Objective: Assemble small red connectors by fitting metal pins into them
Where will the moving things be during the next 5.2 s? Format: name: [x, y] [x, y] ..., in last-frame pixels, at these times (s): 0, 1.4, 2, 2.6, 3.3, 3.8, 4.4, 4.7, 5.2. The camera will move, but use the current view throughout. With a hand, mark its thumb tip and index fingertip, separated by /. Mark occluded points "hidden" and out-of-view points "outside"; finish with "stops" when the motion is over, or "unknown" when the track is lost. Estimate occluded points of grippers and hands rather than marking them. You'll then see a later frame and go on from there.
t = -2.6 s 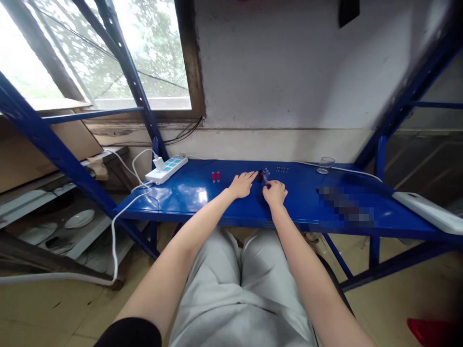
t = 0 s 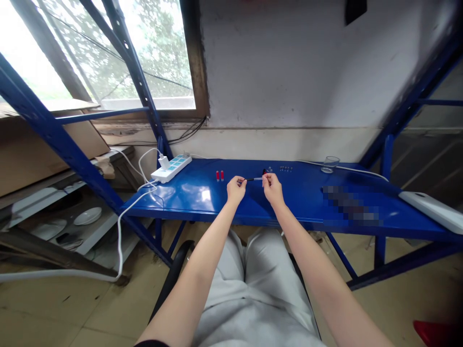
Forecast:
black connector with pin: [247, 180] [253, 179] [248, 182] [249, 183] [233, 172] [228, 175] stops
clear plastic sleeve: [258, 179] [259, 179] [255, 181] [257, 181] [233, 177] [228, 179] stops
left hand: [245, 181]/[245, 181] [251, 182]/[252, 177] [252, 182]/[252, 180] [254, 183]/[254, 181] [231, 169]/[233, 169] [227, 172]/[228, 173] stops
right hand: [264, 177]/[262, 178] [264, 177]/[261, 179] [259, 188]/[259, 177] stops

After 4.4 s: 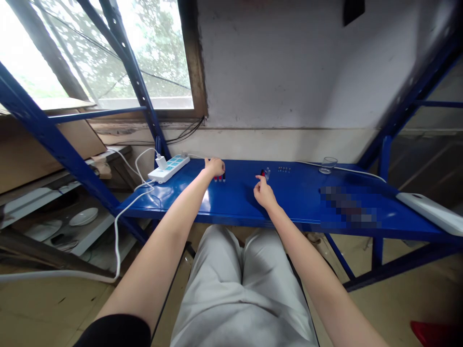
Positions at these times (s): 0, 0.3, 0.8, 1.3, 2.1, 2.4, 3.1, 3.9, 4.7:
red connector with pin: [263, 173] [263, 173] [263, 173] [263, 173] [263, 173] [263, 173] [263, 175] [245, 176] [245, 178]
left hand: [222, 172]/[224, 173] [224, 173]/[224, 173] [223, 173]/[223, 172] [224, 172]/[223, 172] [250, 173]/[253, 166] [261, 181]/[264, 169] [260, 177]/[262, 177] [243, 178]/[242, 179] [243, 180]/[243, 181]
right hand: [257, 189]/[255, 177] [257, 189]/[255, 177] [257, 189]/[255, 177] [257, 188]/[254, 177] [272, 182]/[271, 175] [278, 182]/[277, 175] [278, 181]/[275, 175] [267, 182]/[269, 181] [265, 180]/[267, 180]

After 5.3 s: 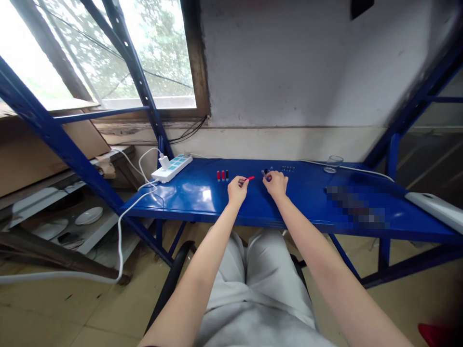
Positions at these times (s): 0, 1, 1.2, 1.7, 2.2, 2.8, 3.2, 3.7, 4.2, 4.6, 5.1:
red connector with pin: [250, 178] [250, 179] [251, 178] [255, 181] [253, 183] [247, 174] [233, 176] stops
clear plastic sleeve: [268, 177] [258, 180] [257, 179] [259, 182] [257, 184] [250, 178] [233, 180] stops
left hand: [247, 180]/[247, 181] [246, 180]/[246, 179] [247, 180]/[248, 176] [252, 187]/[257, 177] [253, 186]/[254, 183] [246, 173]/[248, 175] [232, 172]/[232, 174] stops
right hand: [266, 178]/[267, 179] [260, 182]/[261, 184] [261, 182]/[261, 184] [259, 183]/[261, 184] [257, 184]/[257, 185] stops

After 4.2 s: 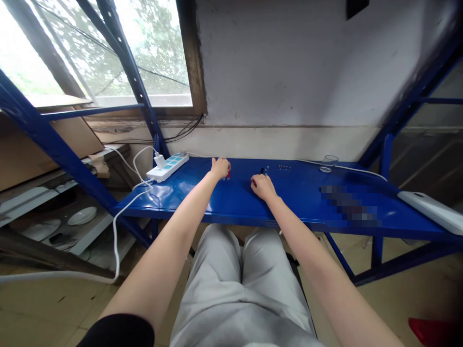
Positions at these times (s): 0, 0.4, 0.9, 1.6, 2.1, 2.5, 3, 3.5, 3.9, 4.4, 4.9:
black connector with pin: [263, 171] [263, 171] [263, 171] [263, 171] [263, 171] [264, 172] [258, 177] [246, 181] [244, 178] stops
clear plastic sleeve: hidden hidden hidden [266, 173] [266, 173] [266, 173] [266, 173] [266, 173] [267, 169] [256, 175] [256, 176]
left hand: [227, 170]/[230, 172] [227, 170]/[229, 171] [227, 172]/[231, 172] [246, 166]/[250, 165] [260, 179]/[261, 166] [263, 175]/[264, 167] [255, 177]/[255, 177] [248, 181]/[247, 182] [246, 181]/[245, 181] [244, 180]/[244, 181] [243, 179]/[243, 180]
right hand: [254, 182]/[251, 183] [254, 182]/[252, 183] [254, 182]/[252, 183] [275, 176]/[273, 172] [274, 176]/[272, 173] [273, 176]/[271, 174] [264, 179]/[263, 175] [260, 177]/[263, 173] [263, 174]/[263, 172] [262, 172]/[262, 176] [261, 172]/[262, 177]

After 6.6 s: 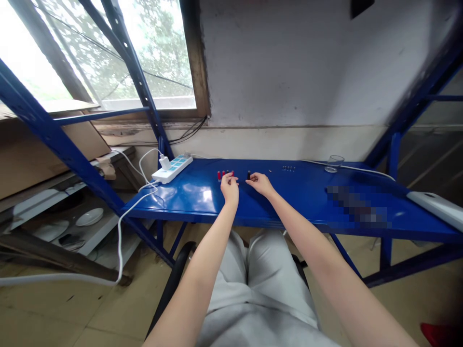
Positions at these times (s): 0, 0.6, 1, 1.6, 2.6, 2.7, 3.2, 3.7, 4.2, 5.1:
black connector with pin: [249, 175] [239, 175] [239, 175] [239, 175] [239, 175] [239, 175] [239, 175] [239, 174] [248, 181] [253, 181]
clear plastic sleeve: [249, 180] [239, 180] [239, 180] [239, 180] [239, 180] [239, 180] [238, 179] [241, 177] [246, 178] [257, 181]
left hand: [233, 179]/[233, 174] [228, 181]/[228, 177] [237, 178]/[240, 181] [246, 184]/[249, 188] [233, 179]/[238, 182] [230, 179]/[235, 181] [228, 179]/[232, 181] [228, 175]/[233, 179] [245, 180]/[244, 180] [251, 181]/[250, 180]
right hand: [247, 181]/[249, 181] [238, 181]/[239, 180] [247, 184]/[247, 178] [254, 186]/[254, 191] [252, 185]/[251, 187] [249, 184]/[249, 182] [237, 181]/[240, 179] [240, 177]/[240, 177] [252, 183]/[249, 182] [262, 176]/[259, 186]

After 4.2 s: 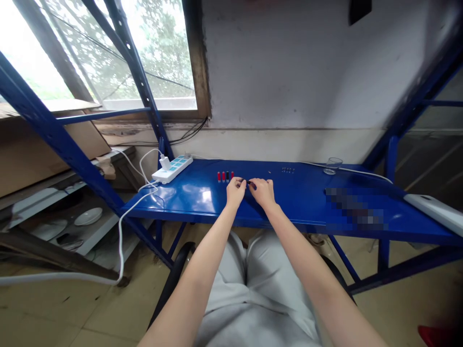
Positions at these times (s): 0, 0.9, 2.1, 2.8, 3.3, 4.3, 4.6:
clear plastic sleeve: [246, 179] [257, 182] [257, 183] [256, 183] [257, 182] [258, 182] [259, 179]
right hand: [252, 184]/[248, 183] [261, 177]/[258, 187] [261, 177]/[258, 188] [260, 177]/[257, 188] [262, 177]/[259, 188] [265, 177]/[262, 189] [269, 175]/[264, 187]

